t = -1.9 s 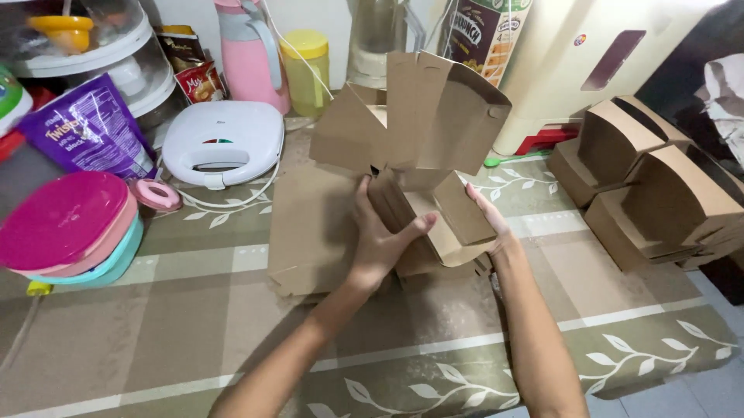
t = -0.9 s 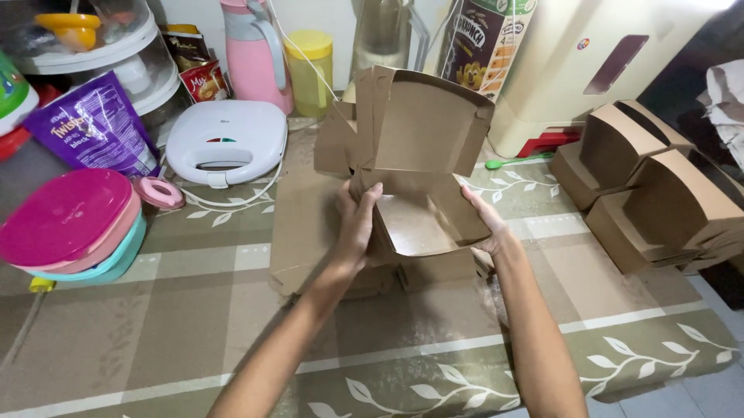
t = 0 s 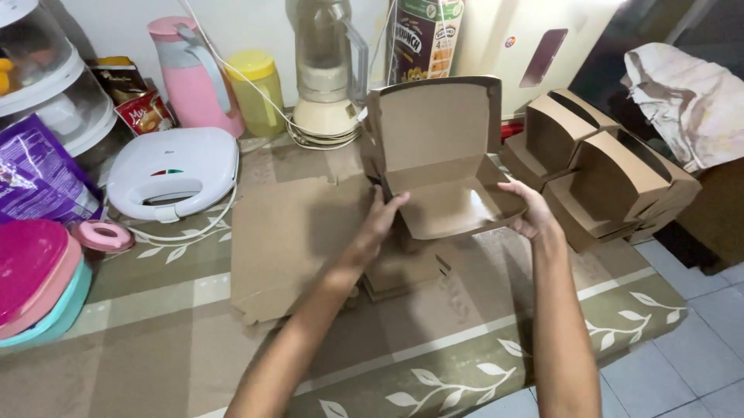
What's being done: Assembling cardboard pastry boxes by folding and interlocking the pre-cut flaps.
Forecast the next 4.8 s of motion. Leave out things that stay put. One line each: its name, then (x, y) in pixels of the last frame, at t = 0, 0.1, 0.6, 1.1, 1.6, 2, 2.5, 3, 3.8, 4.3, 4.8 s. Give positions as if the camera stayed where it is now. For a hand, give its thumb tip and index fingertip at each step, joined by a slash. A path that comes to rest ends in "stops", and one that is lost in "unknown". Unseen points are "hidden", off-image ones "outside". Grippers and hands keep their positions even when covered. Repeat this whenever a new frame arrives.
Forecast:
stack of nested open cardboard boxes: (442, 165) (462, 163) (491, 170) stops
pre-cut cardboard pastry box blank: (325, 242) (325, 242) (325, 242) (325, 242) (325, 242) (333, 237) (326, 237) (320, 230) (288, 198) (326, 214) (309, 207)
left hand: (409, 192)/(380, 188) (435, 201)/(406, 189) (463, 191)/(437, 183) (461, 200)/(441, 195) (322, 219)/(318, 203) (256, 242)/(238, 239) (232, 235)/(230, 232) (251, 235)/(247, 228) (331, 262)/(322, 252) (350, 299)/(355, 272) (296, 244)/(299, 238)
right hand: (500, 185)/(494, 179) (518, 181)/(513, 177) (539, 201)/(526, 182) (537, 202)/(534, 191) (379, 230)/(380, 222) (323, 257)/(322, 231) (322, 255)/(321, 231) (321, 257)/(318, 231) (360, 254)/(350, 251) (414, 264)/(409, 263) (387, 253)/(383, 252)

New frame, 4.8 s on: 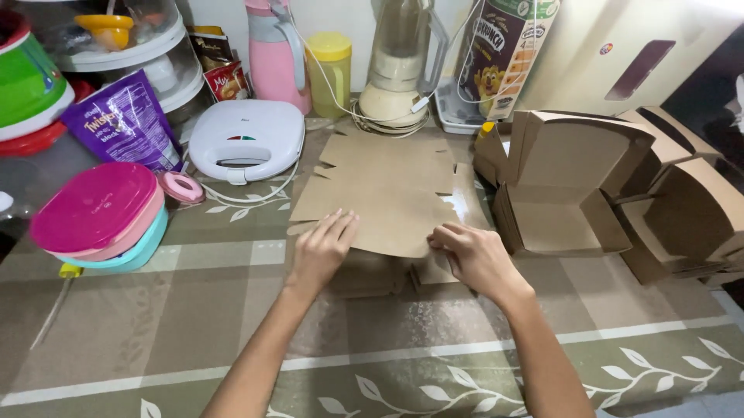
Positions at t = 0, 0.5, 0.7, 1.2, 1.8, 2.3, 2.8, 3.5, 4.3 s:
pre-cut cardboard pastry box blank: (378, 192) (382, 197) (384, 191) (380, 189) (381, 192) (381, 193) (387, 206) (389, 195) (383, 199)
left hand: (352, 226)/(356, 221) (370, 271)/(366, 260) (376, 242)/(367, 240) (399, 248)/(390, 245) (373, 249)/(370, 252) (329, 260)/(332, 258) (327, 256)/(329, 249) (339, 189)/(311, 165) (368, 232)/(377, 239)
right hand: (442, 250)/(438, 248) (424, 259)/(431, 263) (427, 243)/(429, 240) (411, 242)/(411, 194) (424, 245)/(433, 193) (442, 244)/(447, 216) (462, 259)/(464, 247) (441, 185)/(452, 157) (385, 229)/(402, 179)

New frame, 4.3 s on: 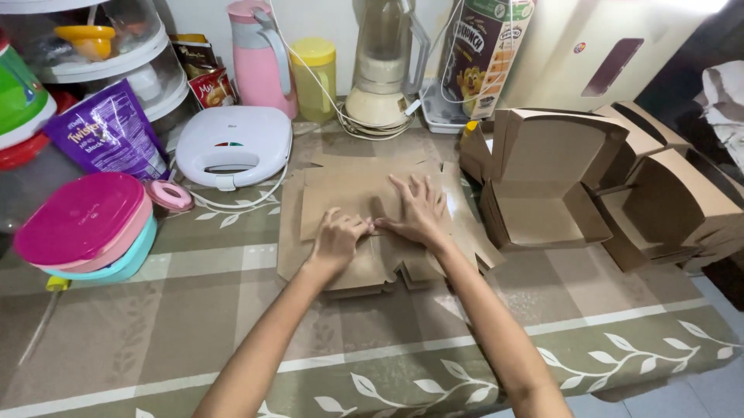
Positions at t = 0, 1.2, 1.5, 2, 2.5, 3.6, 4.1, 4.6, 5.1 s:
pre-cut cardboard pastry box blank: (372, 197) (368, 201) (377, 196) (367, 184) (382, 219) (359, 173) (362, 178) stops
left hand: (358, 230)/(367, 237) (319, 224)/(298, 194) (328, 212)/(309, 189) (288, 218)/(261, 186) (307, 211)/(307, 216) (357, 236)/(352, 241) (361, 240)/(362, 231) (367, 245)/(367, 248) (360, 249)/(358, 253)
right hand: (374, 227)/(389, 177) (418, 227)/(417, 202) (388, 233)/(381, 203) (426, 202)/(411, 191) (414, 202)/(412, 183) (414, 244)/(407, 228) (401, 236)/(404, 234) (372, 251)/(384, 227) (398, 247)/(400, 200)

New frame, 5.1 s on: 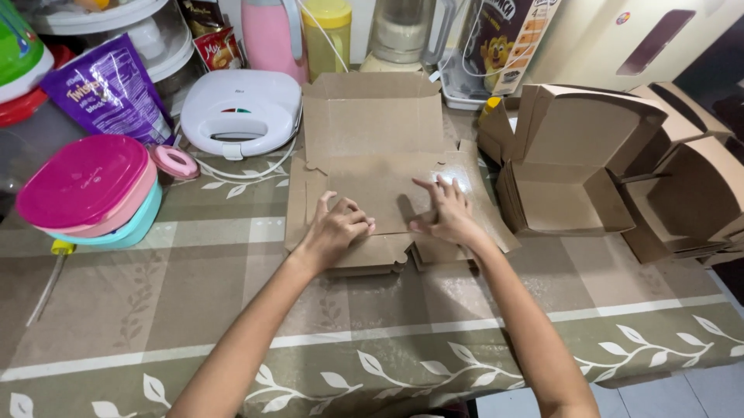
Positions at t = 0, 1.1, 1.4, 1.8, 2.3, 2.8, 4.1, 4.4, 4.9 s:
pre-cut cardboard pastry box blank: (377, 159) (390, 184) (395, 174) (391, 172) (385, 171) (377, 169) (385, 168) (392, 167) (391, 173)
left hand: (371, 231)/(368, 234) (341, 261)/(343, 213) (342, 205)/(340, 214) (349, 179)/(310, 154) (351, 181)/(337, 153) (371, 212)/(382, 217) (320, 166)/(293, 149) (327, 186)/(301, 148) (329, 167)/(303, 140)
right hand: (409, 230)/(414, 181) (470, 231)/(471, 225) (462, 233)/(461, 214) (451, 170)/(469, 140) (429, 171)/(448, 144) (394, 202)/(412, 156) (449, 195)/(469, 162) (459, 184)/(477, 157) (469, 174)/(474, 168)

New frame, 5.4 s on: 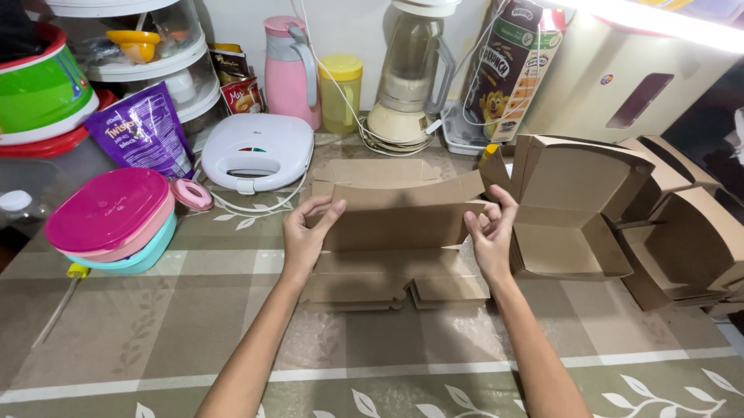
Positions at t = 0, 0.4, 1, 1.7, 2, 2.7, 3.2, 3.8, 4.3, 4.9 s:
pre-cut cardboard pastry box blank: (395, 211) (396, 211) (396, 212) (400, 204) (397, 205) (401, 211) (396, 219) (395, 207) (400, 187) (427, 164)
left hand: (345, 206)/(334, 195) (347, 211)/(341, 208) (342, 209)/(340, 209) (317, 208)/(324, 196) (343, 214)/(318, 196) (346, 218)/(348, 227) (335, 210)/(341, 207) (346, 215)/(343, 204) (348, 218)/(348, 211) (341, 211)/(309, 200)
right hand: (470, 214)/(496, 192) (479, 209)/(481, 187) (462, 215)/(459, 219) (475, 212)/(480, 193) (464, 216)/(463, 199) (451, 223)/(448, 219) (455, 219)/(458, 213) (447, 226)/(451, 221) (449, 226)/(451, 222) (474, 212)/(471, 210)

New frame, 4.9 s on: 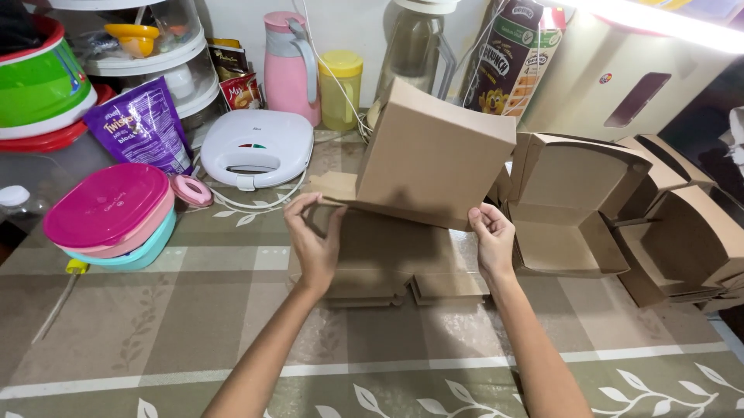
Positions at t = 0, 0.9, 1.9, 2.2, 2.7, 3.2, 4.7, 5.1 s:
pre-cut cardboard pastry box blank: (428, 160) (412, 162) (405, 176) (402, 175) (411, 169) (404, 163) (411, 185) (406, 190)
left hand: (343, 207)/(311, 196) (357, 215)/(348, 217) (360, 216)/(352, 220) (352, 212)/(345, 220) (356, 206)/(342, 205) (383, 222)/(355, 197) (363, 230)/(365, 236) (347, 206)/(351, 207)
right hand: (474, 209)/(471, 207) (471, 206)/(470, 197) (454, 217)/(461, 220) (455, 217)/(460, 219) (455, 221)/(463, 222) (451, 217)/(448, 212) (463, 218)/(469, 201) (465, 214)/(473, 226)

